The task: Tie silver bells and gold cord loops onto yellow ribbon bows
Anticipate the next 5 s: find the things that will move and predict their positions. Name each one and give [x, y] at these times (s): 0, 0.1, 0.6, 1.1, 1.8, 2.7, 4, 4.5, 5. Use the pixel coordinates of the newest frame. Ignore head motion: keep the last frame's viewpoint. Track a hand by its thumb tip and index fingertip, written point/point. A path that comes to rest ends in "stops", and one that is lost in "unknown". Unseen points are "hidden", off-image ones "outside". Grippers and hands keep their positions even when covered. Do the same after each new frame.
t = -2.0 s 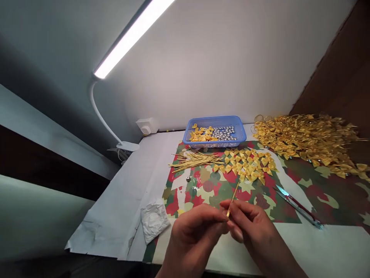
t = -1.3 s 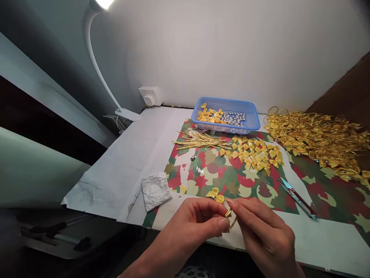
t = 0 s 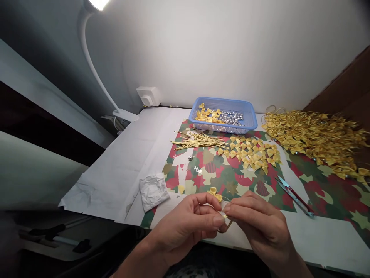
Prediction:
left hand: [228, 221]/[223, 213] [226, 216]/[223, 210] [226, 211]/[230, 210] [230, 209]/[232, 208] [226, 210]/[232, 219] [227, 211]/[233, 217] [227, 211]/[234, 220] [220, 209]/[228, 218] [218, 210]/[224, 219]
right hand: [235, 213]/[224, 214] [237, 212]/[225, 215] [237, 210]/[229, 218] [239, 210]/[230, 214] [240, 210]/[232, 212] [240, 212]/[230, 214] [242, 212]/[229, 213] [239, 210]/[227, 209] [239, 212]/[226, 211]

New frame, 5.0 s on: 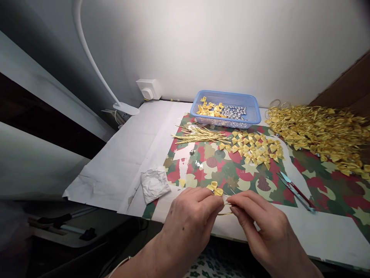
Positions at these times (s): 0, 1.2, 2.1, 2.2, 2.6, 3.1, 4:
gold cord loop: [225, 212] [227, 211] [218, 207] [217, 206] [210, 206] [214, 216] [216, 209]
yellow ribbon bow with silver bell: [215, 188] [215, 188] [215, 188] [215, 188] [215, 190] [216, 198] [216, 200]
thin sewing needle with thread: [233, 192] [232, 191] hidden hidden hidden [219, 184] hidden
left hand: [218, 203]/[224, 212] [222, 204]/[231, 208] [216, 198]/[220, 208] [216, 197]/[220, 207] [210, 196]/[214, 206] [213, 203]/[218, 215] [212, 202]/[221, 216]
right hand: [240, 206]/[227, 204] [239, 205]/[229, 207] [225, 200]/[221, 210] [226, 199]/[221, 209] [223, 190]/[222, 194] [224, 198]/[216, 203] [227, 203]/[222, 210]

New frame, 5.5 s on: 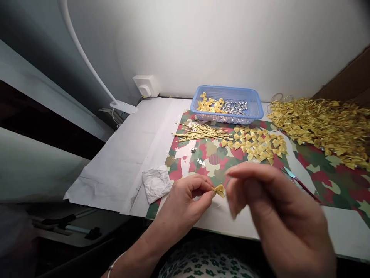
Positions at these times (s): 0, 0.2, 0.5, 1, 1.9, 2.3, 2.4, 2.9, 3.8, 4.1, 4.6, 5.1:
gold cord loop: hidden [218, 193] [217, 206] [223, 201] [223, 202] [222, 205] [222, 205] [219, 208] [218, 215] stops
yellow ribbon bow with silver bell: [219, 190] [218, 187] [220, 192] [224, 189] [224, 191] [224, 195] [224, 195] [224, 198] [225, 205] [227, 203] stops
left hand: [214, 193]/[217, 203] [212, 190]/[212, 194] [219, 192]/[221, 201] [221, 186]/[224, 193] [222, 190]/[224, 196] [222, 194]/[224, 199] [222, 194]/[223, 197] [223, 198]/[223, 201] [225, 208]/[225, 210] stops
right hand: [245, 186]/[226, 175] [204, 245]/[194, 195] [236, 203]/[226, 204] [238, 203]/[231, 198] [240, 205]/[230, 201] [240, 200]/[231, 205] [239, 200]/[232, 207] [237, 201]/[232, 208] [235, 204]/[229, 213] [231, 205]/[228, 212] [234, 208]/[230, 217] [236, 208]/[224, 206]

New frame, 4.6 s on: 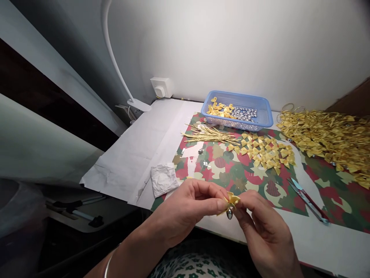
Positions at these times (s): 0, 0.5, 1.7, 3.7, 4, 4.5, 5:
gold cord loop: [223, 212] [224, 212] hidden [221, 202] [223, 203] [228, 207] [229, 208]
yellow ribbon bow with silver bell: [231, 203] [232, 202] [234, 201] [226, 183] [234, 188] [231, 194] [231, 194]
left hand: [232, 205]/[233, 209] [232, 205]/[232, 209] [235, 200]/[233, 206] [222, 185]/[228, 193] [227, 194]/[236, 201] [224, 196]/[235, 198] [227, 192]/[236, 197]
right hand: [238, 209]/[234, 216] [240, 209]/[229, 205] [248, 205]/[247, 190] unknown

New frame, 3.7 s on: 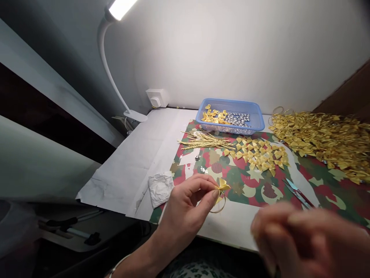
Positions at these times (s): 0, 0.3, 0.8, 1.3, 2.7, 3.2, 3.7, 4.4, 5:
gold cord loop: [218, 208] [220, 209] [224, 212] [225, 214] [229, 213] [226, 207] [220, 207] [223, 208] [224, 208]
yellow ribbon bow with silver bell: [222, 188] [230, 194] [227, 199] [227, 200] [229, 204] [225, 195] [224, 194] [225, 197] [227, 198]
left hand: [219, 191]/[224, 199] [224, 199]/[232, 206] [221, 201]/[231, 203] [223, 198]/[232, 203] [225, 200]/[229, 211] [221, 197]/[227, 203] [222, 193]/[223, 199] [224, 192]/[225, 202] [226, 194]/[226, 202]

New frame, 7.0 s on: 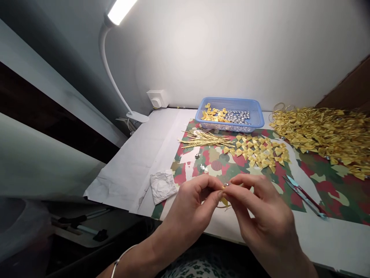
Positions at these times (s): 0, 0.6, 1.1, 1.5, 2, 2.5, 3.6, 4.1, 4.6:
gold cord loop: [224, 206] [221, 202] [224, 208] [223, 207] [221, 198] [219, 198] hidden hidden hidden
yellow ribbon bow with silver bell: [224, 196] [222, 192] [227, 197] [228, 196] [223, 189] [220, 189] [222, 190] stops
left hand: [226, 189]/[228, 196] [215, 190]/[219, 195] [218, 193]/[225, 201] [225, 191]/[226, 190] [222, 187]/[222, 191] [218, 187]/[222, 190] [224, 193]/[221, 202] [225, 189]/[223, 199] [228, 197]/[230, 204]
right hand: [237, 192]/[226, 189] [280, 208]/[285, 208] [235, 191]/[234, 206] [234, 191]/[233, 206] [264, 190]/[263, 180] [273, 186]/[274, 189] [237, 195]/[224, 191] [236, 194]/[223, 194] [230, 191]/[221, 189]

